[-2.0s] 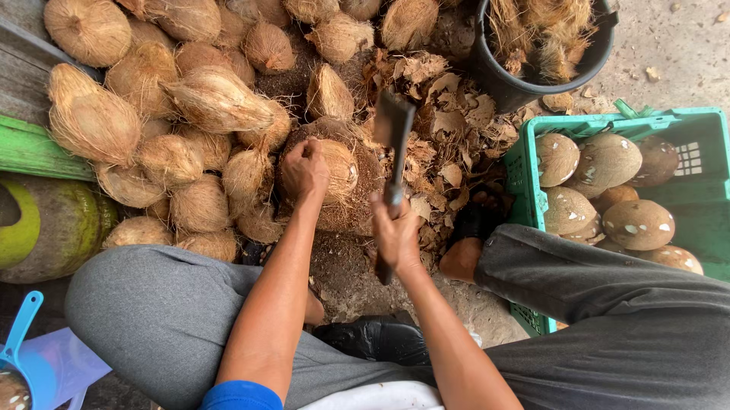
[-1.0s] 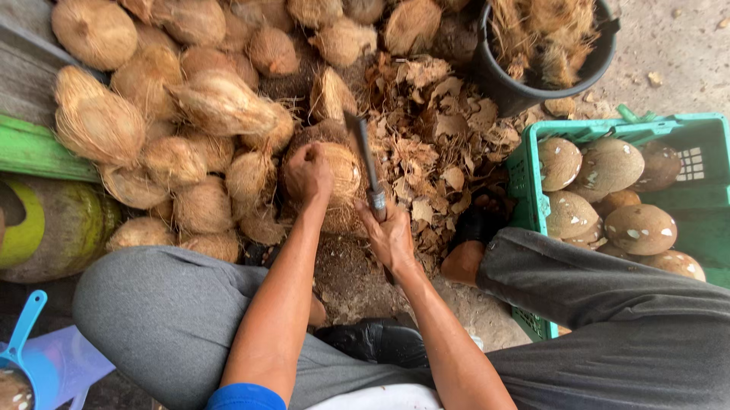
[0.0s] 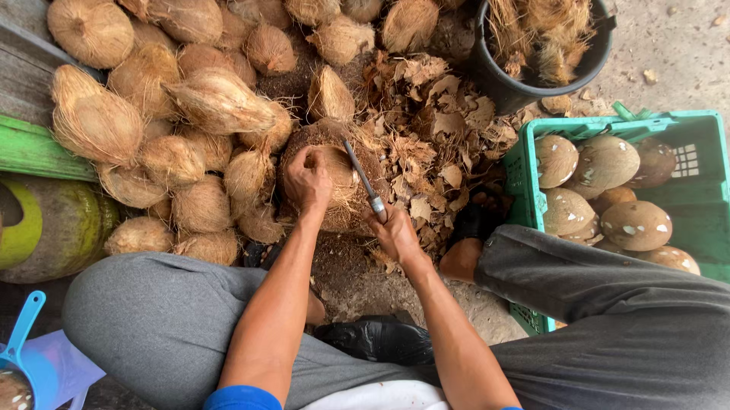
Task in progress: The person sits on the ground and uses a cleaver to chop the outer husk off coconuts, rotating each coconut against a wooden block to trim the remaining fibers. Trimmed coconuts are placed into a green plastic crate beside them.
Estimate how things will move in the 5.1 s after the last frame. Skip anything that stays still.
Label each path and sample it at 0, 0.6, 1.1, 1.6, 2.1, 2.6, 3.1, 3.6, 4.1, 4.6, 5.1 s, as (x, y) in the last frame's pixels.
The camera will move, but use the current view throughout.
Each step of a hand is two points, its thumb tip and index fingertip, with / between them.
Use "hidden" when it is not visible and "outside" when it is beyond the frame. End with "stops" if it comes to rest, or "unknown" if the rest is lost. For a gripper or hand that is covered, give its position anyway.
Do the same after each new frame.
cleaver with dark handle: (372, 194) (376, 195) (378, 188) (388, 181) (391, 177) (403, 172) (369, 192) (371, 188) (376, 184) (380, 195) (410, 165)
right hand: (365, 217)/(372, 228) (361, 216)/(376, 231) (369, 209)/(376, 223) (373, 208)/(377, 224) (374, 200)/(386, 222) (370, 198)/(376, 219) (358, 202)/(366, 222) (355, 204)/(365, 224) (365, 207)/(376, 222) (366, 217)/(374, 225) (384, 196)/(388, 213)

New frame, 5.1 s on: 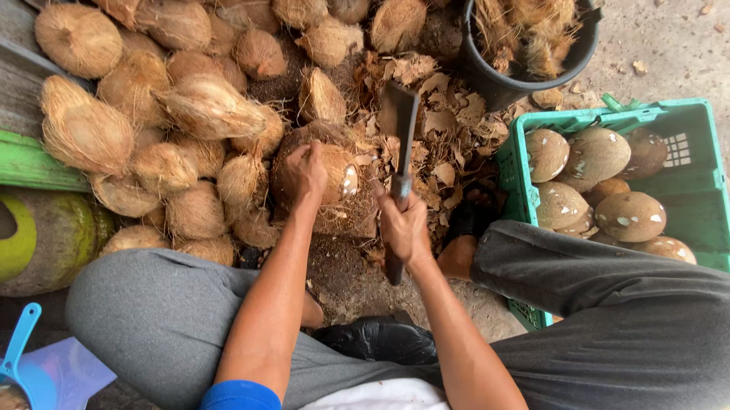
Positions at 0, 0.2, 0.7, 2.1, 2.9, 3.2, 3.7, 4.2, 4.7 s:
cleaver with dark handle: (403, 165) (377, 185) (380, 183) (396, 164) (399, 160) (371, 184) (364, 178) (380, 185) (394, 171)
left hand: (314, 142)/(314, 152) (314, 139)/(317, 154) (316, 146)/(317, 157) (304, 144)/(312, 159) (303, 145)/(307, 163) (303, 145)/(308, 161) (312, 149)/(312, 165) (313, 160)/(314, 168) (315, 152)/(316, 160)
right hand: (378, 197)/(382, 213) (363, 205)/(371, 220) (366, 209)/(373, 227) (367, 197)/(373, 219) (370, 196)/(375, 214) (353, 207)/(367, 226) (356, 205)/(366, 223) (365, 207)/(370, 220) (364, 204)/(374, 224)

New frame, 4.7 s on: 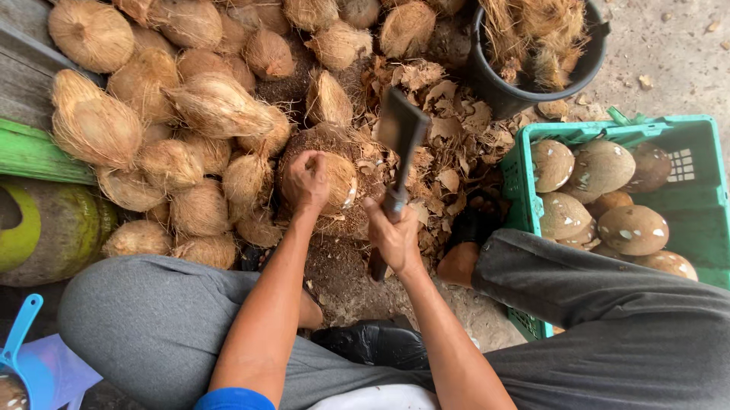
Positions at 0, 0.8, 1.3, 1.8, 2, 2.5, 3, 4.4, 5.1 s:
cleaver with dark handle: (399, 177) (368, 201) (375, 194) (384, 184) (368, 209) (390, 194) (397, 180) (371, 205) (369, 206)
right hand: (369, 209)/(377, 229) (357, 227)/(365, 242) (363, 217)/(371, 233) (364, 213)/(375, 235) (361, 220)/(369, 237) (369, 209)/(376, 231) (370, 212)/(382, 234) (358, 231)/(363, 243) (358, 221)/(365, 240)

